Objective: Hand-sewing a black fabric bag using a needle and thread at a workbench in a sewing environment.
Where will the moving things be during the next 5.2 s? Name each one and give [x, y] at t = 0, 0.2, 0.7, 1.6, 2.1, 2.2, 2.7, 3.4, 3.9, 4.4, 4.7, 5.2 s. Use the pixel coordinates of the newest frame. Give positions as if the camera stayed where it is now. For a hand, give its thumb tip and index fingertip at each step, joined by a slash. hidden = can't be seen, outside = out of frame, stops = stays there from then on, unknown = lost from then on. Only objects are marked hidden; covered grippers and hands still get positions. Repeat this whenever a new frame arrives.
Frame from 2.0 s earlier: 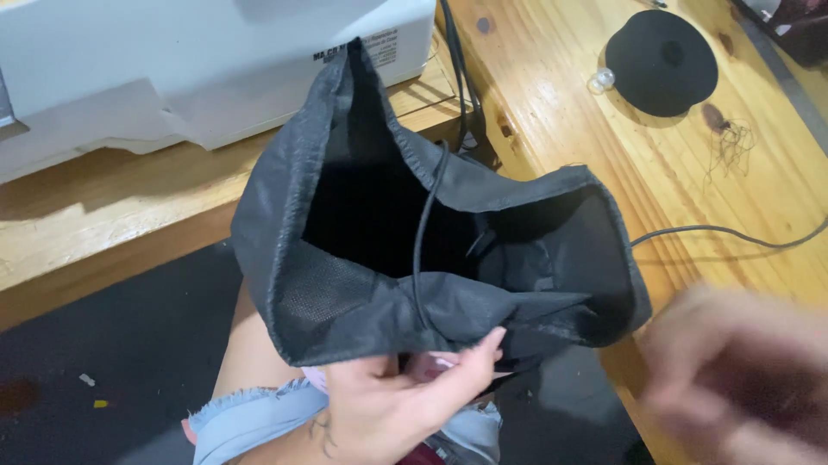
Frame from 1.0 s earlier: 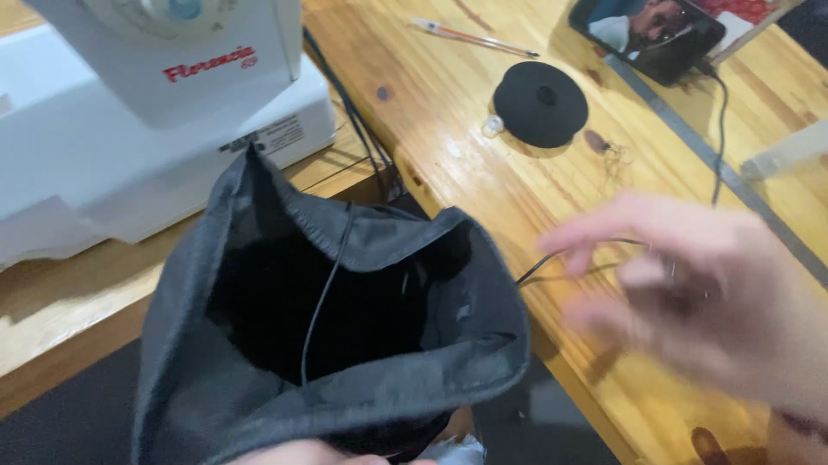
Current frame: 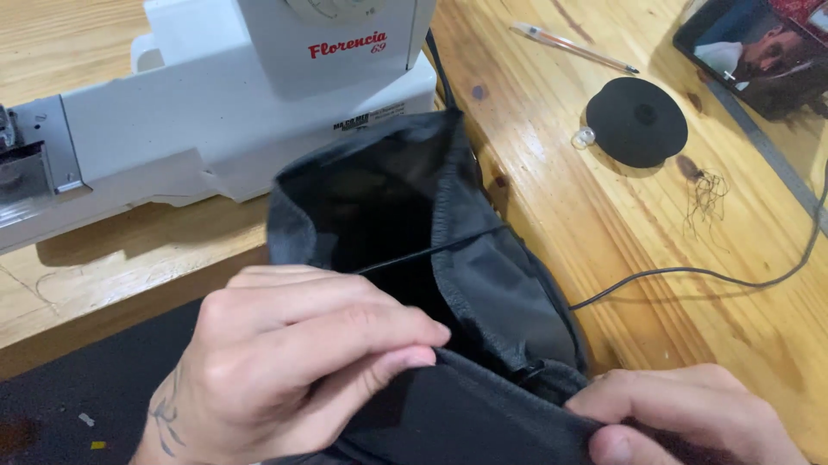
black fabric bag: [433, 297] [438, 304] [435, 262] [454, 295] [448, 290] [450, 289] stops
metal thread snips: hidden hidden hidden hidden [586, 427] [575, 424] [558, 410] [561, 410] [562, 392] [606, 357] [587, 418] [580, 411]
strand of black thread: hidden hidden hidden [424, 328] [432, 333] [436, 333] [434, 331] [434, 332] [437, 326] [450, 352] [459, 369] [464, 371]
left hand: [432, 352]/[440, 331] [406, 309]/[403, 312] [399, 369]/[418, 409] [481, 391]/[400, 344] [492, 395]/[405, 346] [493, 392]/[409, 347] [495, 385]/[415, 346] [492, 385]/[415, 345] [497, 382]/[418, 340] [484, 359]/[459, 330] [487, 366]/[491, 319] [490, 371]/[492, 335]
right hand: [589, 438]/[571, 454] [568, 417]/[553, 439] [565, 397]/[543, 385] [720, 411]/[716, 429] [508, 445]/[495, 434] [517, 387]/[516, 384] [530, 413]/[532, 415] [531, 410]/[536, 412] [533, 410]/[528, 399] [579, 374]/[582, 373] [546, 422]/[542, 411] [538, 413]/[551, 414]

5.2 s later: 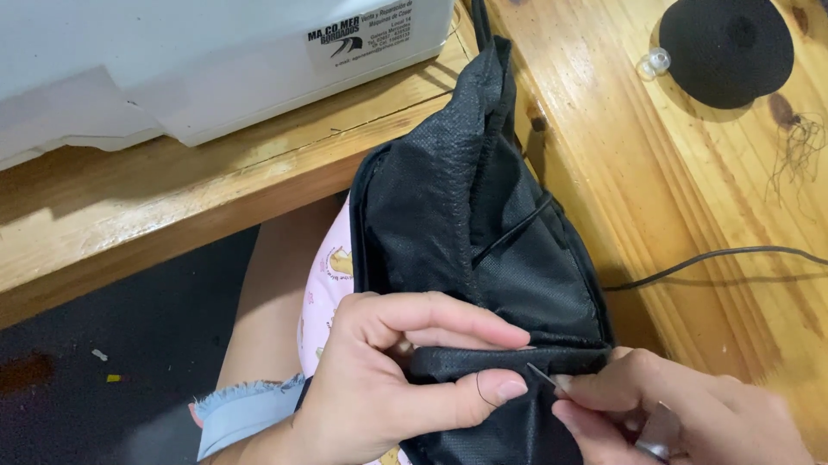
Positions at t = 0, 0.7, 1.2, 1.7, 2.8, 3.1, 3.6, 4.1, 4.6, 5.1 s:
metal thread snips: [615, 416] [620, 424] [614, 414] [607, 413] [692, 391] [648, 431] [633, 435] [620, 435] stops
strand of black thread: [480, 386] [479, 392] [484, 391] [480, 388] [495, 350] [482, 354] [492, 397] [501, 402] stops
left hand: [516, 390]/[519, 340] [519, 395]/[523, 353] [523, 394]/[527, 349] [521, 391]/[527, 342] [494, 341]/[507, 319] [477, 349]/[500, 329] [524, 403]/[515, 356] [533, 403]/[529, 348] [537, 397]/[532, 340] [532, 400]/[535, 347]
right hand: [561, 412]/[577, 416] [563, 415]/[580, 427] [560, 410]/[586, 420] [564, 404]/[588, 414] [657, 413]/[643, 408] [587, 412]/[584, 392] [559, 409]/[577, 430] [557, 399]/[577, 426] [562, 402]/[581, 425] [559, 427]/[568, 416]

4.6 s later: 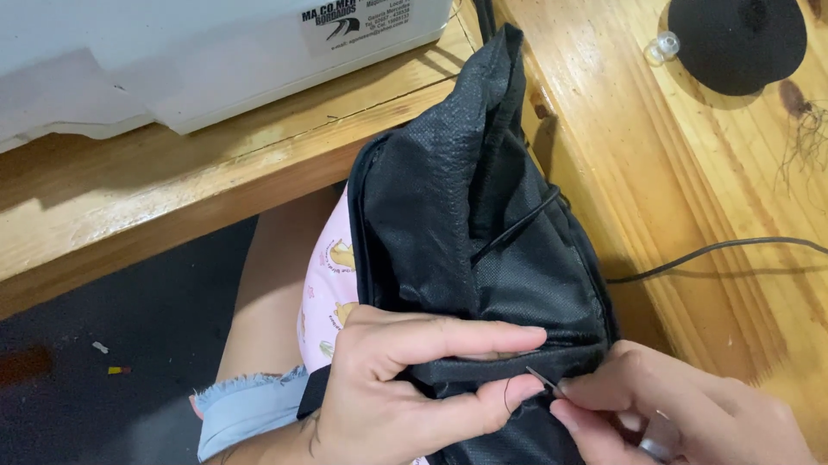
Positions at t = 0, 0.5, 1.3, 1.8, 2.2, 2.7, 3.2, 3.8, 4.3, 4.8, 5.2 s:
metal thread snips: [618, 422] [620, 423] [617, 408] [659, 380] [630, 385] [616, 406] [611, 403] [800, 351] [628, 395] [614, 406] [612, 400]
strand of black thread: [506, 394] [502, 393] [514, 378] [499, 378] [464, 365] [488, 389] [492, 393] hidden hidden hidden hidden
left hand: [538, 390]/[534, 332] [533, 392]/[537, 338] [535, 382]/[533, 335] [535, 380]/[528, 343] [500, 352]/[503, 312] [527, 386]/[524, 334] [532, 387]/[525, 337] [493, 334]/[501, 299] [477, 341]/[512, 320] [493, 349]/[505, 326] [484, 347]/[495, 344]
right hand: [564, 394]/[583, 418] [560, 419]/[570, 408] [559, 398]/[576, 403] [663, 395]/[647, 398] [605, 402]/[604, 396] [558, 408]/[569, 406] [558, 402]/[572, 400] [740, 378]/[736, 379] [582, 397]/[584, 389] [563, 402]/[591, 401] [561, 400]/[581, 399]

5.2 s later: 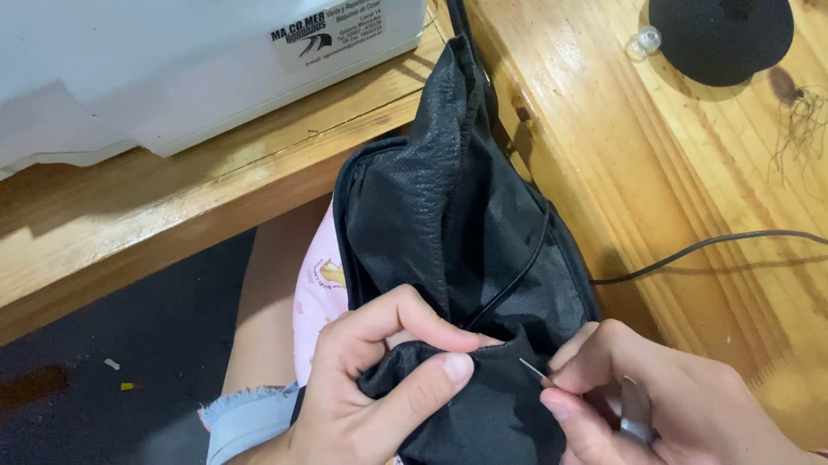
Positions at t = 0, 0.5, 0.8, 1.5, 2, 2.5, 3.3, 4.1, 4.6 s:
left hand: [464, 357]/[476, 353] [465, 357]/[475, 355] [468, 360]/[477, 357] [473, 360]/[478, 355] [485, 362]/[508, 322] [480, 363]/[503, 325] [487, 369]/[508, 328] [481, 367]/[504, 327] [488, 369]/[507, 327]
right hand: [555, 405]/[575, 403] [558, 402]/[581, 403] [559, 402]/[582, 399] [564, 393]/[582, 394] [570, 391]/[573, 376] [567, 394]/[573, 379] [567, 396]/[573, 381] [569, 391]/[572, 374] [563, 384]/[576, 385]

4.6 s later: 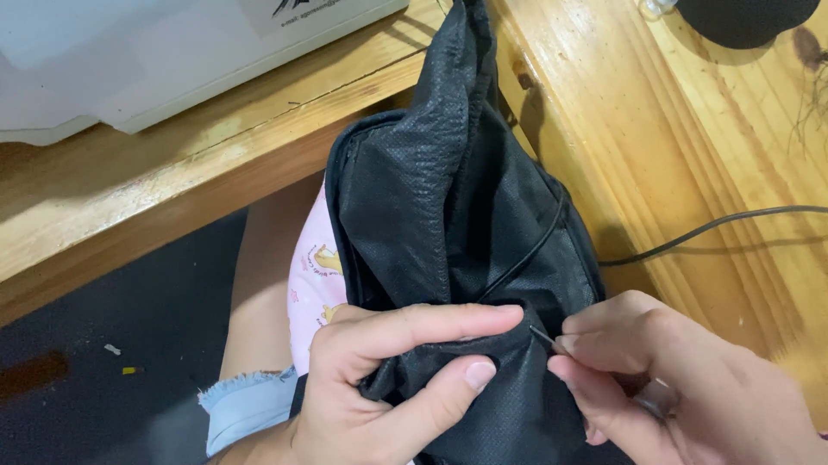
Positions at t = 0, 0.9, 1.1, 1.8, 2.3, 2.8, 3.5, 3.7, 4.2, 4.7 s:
black fabric bag: [458, 253] [486, 279] [471, 297] [474, 339] [493, 215] [591, 317] [593, 225] [611, 190] [571, 194] [626, 207]
metal thread snips: [624, 385] [694, 374] [671, 387] [756, 437] [758, 430] [773, 396] [785, 389] [816, 408] [751, 395] [808, 404]
strand of black thread: hidden hidden hidden hidden hidden hidden hidden hidden [678, 315] [716, 278]
left hand: [487, 361]/[508, 316] [528, 393]/[520, 323] [534, 418]/[507, 353] outside unknown
right hand: [566, 372]/[580, 372] [615, 384]/[601, 337] [569, 392]/[532, 329] [598, 407]/[564, 438] [615, 393]/[586, 399] [631, 344]/[613, 371] [651, 338]/[626, 333] [660, 374]/[633, 322] [637, 354]/[628, 351] [707, 366]/[683, 377]

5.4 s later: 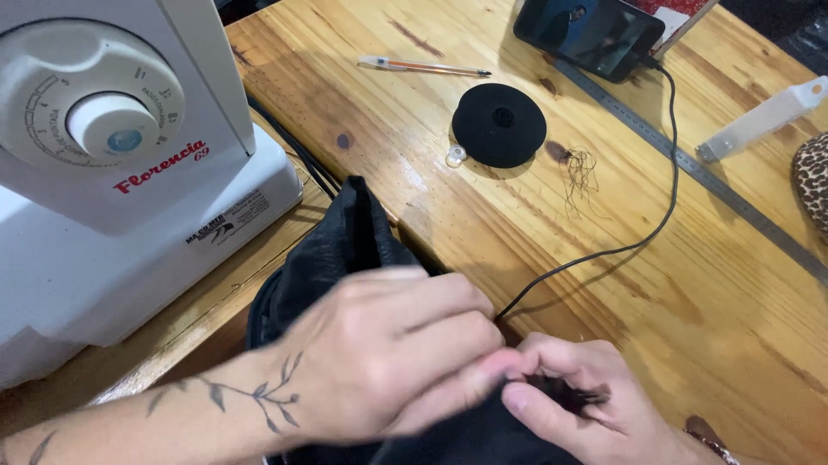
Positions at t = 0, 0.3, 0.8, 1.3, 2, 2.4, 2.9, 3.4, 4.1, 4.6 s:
black fabric bag: [395, 342] [398, 343] [402, 346] [405, 343] [388, 335] [388, 340] [362, 326] [362, 326] [382, 355] [387, 359]
metal thread snips: [582, 397] [583, 398] [570, 405] [599, 384] [571, 402] [563, 386] [596, 366] [705, 193] [665, 256] [635, 414]
strand of black thread: [462, 371] [460, 378] [458, 389] [429, 341] [441, 374] [409, 299] [492, 304] [601, 236] [583, 184] [583, 184]
left hand: [513, 371]/[485, 363] [503, 394]/[443, 380] [449, 414]/[399, 395] [460, 384]/[387, 354] [493, 408]/[417, 381] [463, 316]/[375, 321] [466, 356]/[478, 338] [504, 354]/[475, 347] [494, 413]/[512, 410] [471, 394]/[488, 362]
right hand: [508, 392]/[530, 404] [506, 406]/[489, 380] [497, 406]/[514, 416] [536, 375]/[552, 410] [495, 403]/[491, 396] [506, 396]/[501, 389] [505, 372]/[494, 327] [609, 218]/[616, 214] [581, 249]/[557, 223] [515, 417]/[516, 399]

